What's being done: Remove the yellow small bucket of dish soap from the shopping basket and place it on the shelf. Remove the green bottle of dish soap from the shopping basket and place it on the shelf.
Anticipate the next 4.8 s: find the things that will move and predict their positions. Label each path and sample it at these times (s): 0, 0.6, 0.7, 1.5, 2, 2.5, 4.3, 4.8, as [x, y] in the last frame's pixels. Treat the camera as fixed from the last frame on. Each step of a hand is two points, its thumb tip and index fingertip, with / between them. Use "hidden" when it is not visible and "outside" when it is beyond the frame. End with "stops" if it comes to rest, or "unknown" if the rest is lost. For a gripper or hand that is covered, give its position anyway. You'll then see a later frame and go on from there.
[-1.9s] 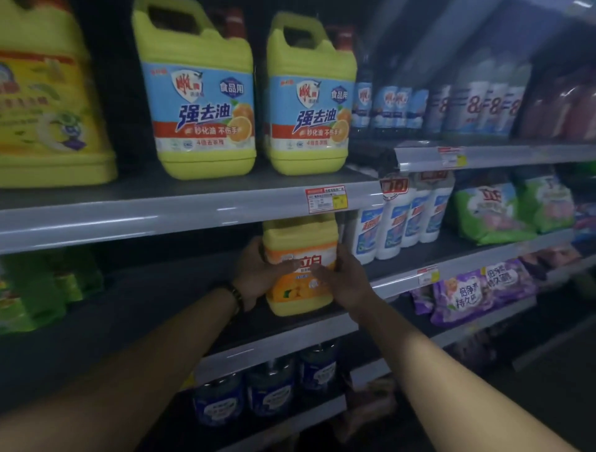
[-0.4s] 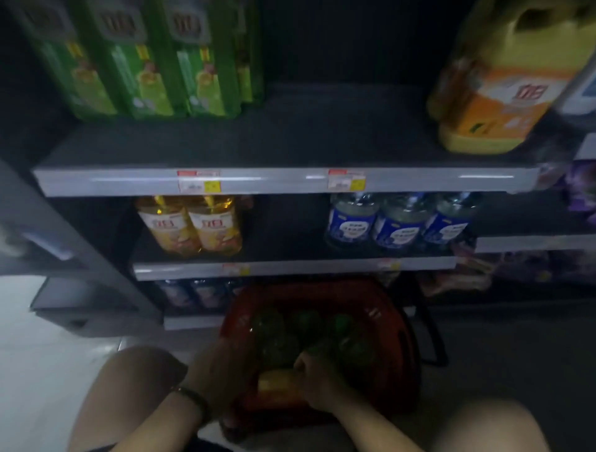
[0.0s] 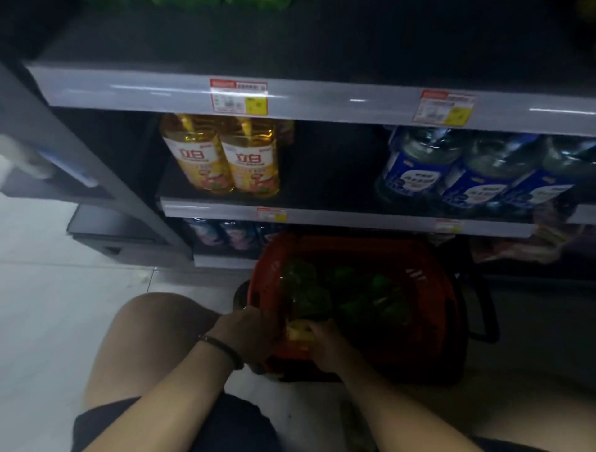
yellow dish soap jug with orange label: [298, 336] [301, 334] [302, 329] [423, 266] [581, 28] outside [529, 26] [529, 26]
right hand: [304, 338]/[299, 327] [304, 339]/[305, 326] [307, 333]/[310, 318] [496, 212]/[519, 136] outside outside [391, 314]/[394, 299] unknown

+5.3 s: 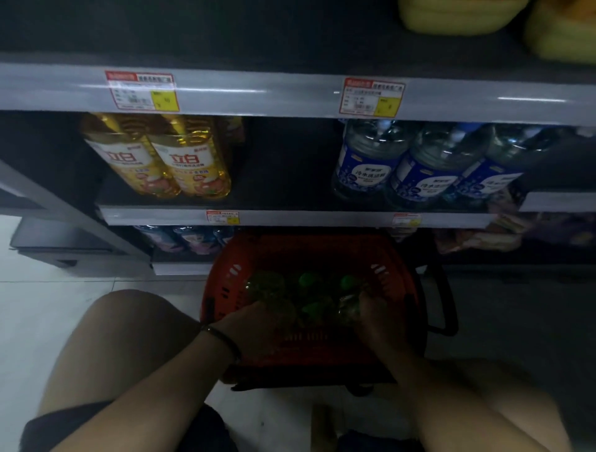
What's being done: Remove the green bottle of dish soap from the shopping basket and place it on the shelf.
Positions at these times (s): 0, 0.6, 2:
green dish soap pump bottle: [348, 308] [358, 329] outside
left hand: [282, 329]/[289, 311] [307, 345]/[302, 297] outside
right hand: [351, 307]/[361, 295] [366, 294]/[385, 289] outside

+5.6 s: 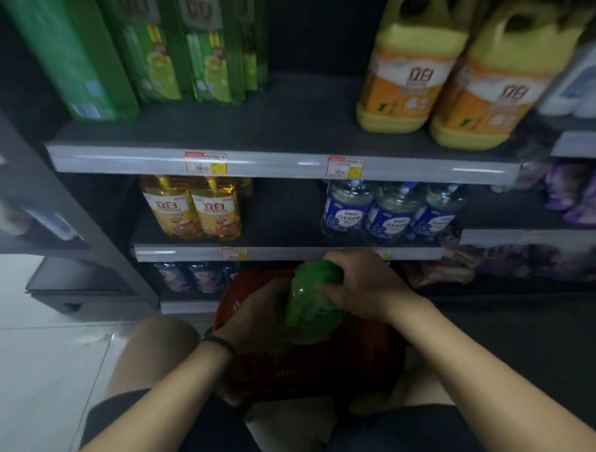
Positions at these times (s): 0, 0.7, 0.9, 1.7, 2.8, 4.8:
green dish soap pump bottle: [314, 301] [226, 235] [201, 210] [176, 72] [164, 67] [164, 67]
left hand: [308, 329]/[305, 285] [206, 241]/[190, 201] [164, 191]/[159, 161] [136, 88]/[121, 56] [206, 261]/[209, 266] [272, 337]/[265, 302]
right hand: [312, 283]/[324, 278] [220, 236]/[232, 177] [189, 218]/[197, 176] [154, 68]/[172, 38] [244, 207]/[261, 219] [264, 313]/[278, 305]

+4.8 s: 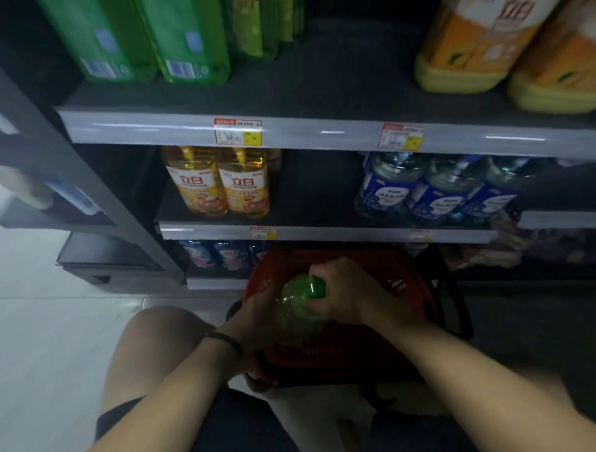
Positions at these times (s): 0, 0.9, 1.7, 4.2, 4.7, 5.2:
green dish soap pump bottle: [300, 308] [286, 161] outside hidden hidden outside
green dish soap pump bottle: hidden hidden hidden hidden [353, 314] [344, 277]
left hand: [311, 328]/[300, 288] [279, 121]/[270, 107] [251, 34]/outside unknown
right hand: [301, 303]/[318, 295] [289, 174]/[306, 114] outside unknown

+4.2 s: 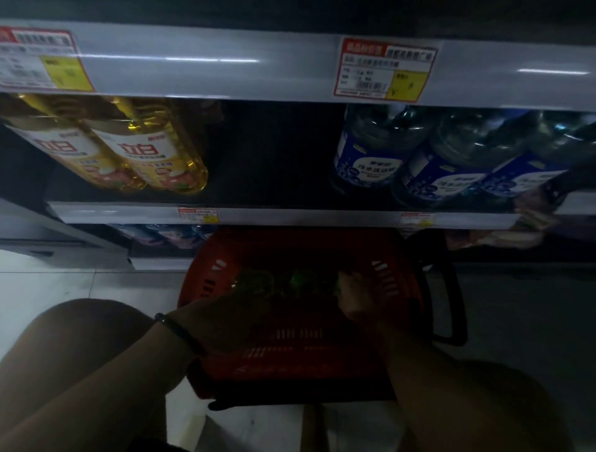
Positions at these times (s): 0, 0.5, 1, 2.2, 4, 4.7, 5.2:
green dish soap pump bottle: hidden [323, 301] [305, 254] outside outside stops

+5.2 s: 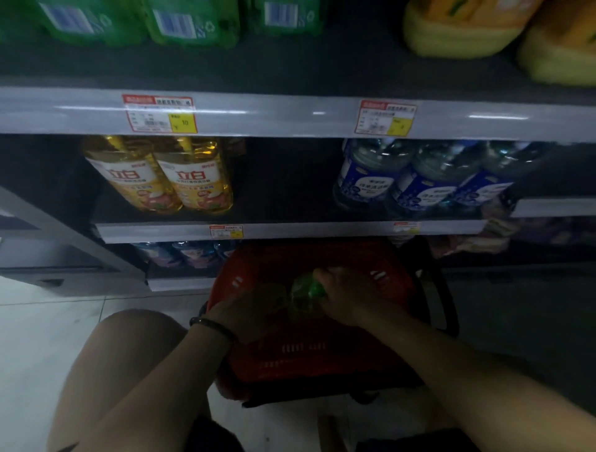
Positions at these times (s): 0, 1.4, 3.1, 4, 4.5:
green dish soap pump bottle: [307, 294] [309, 31] outside stops
left hand: [284, 314]/[288, 292] outside unknown
right hand: [312, 295]/[313, 273] [321, 9]/outside [275, 286]/[280, 281] unknown

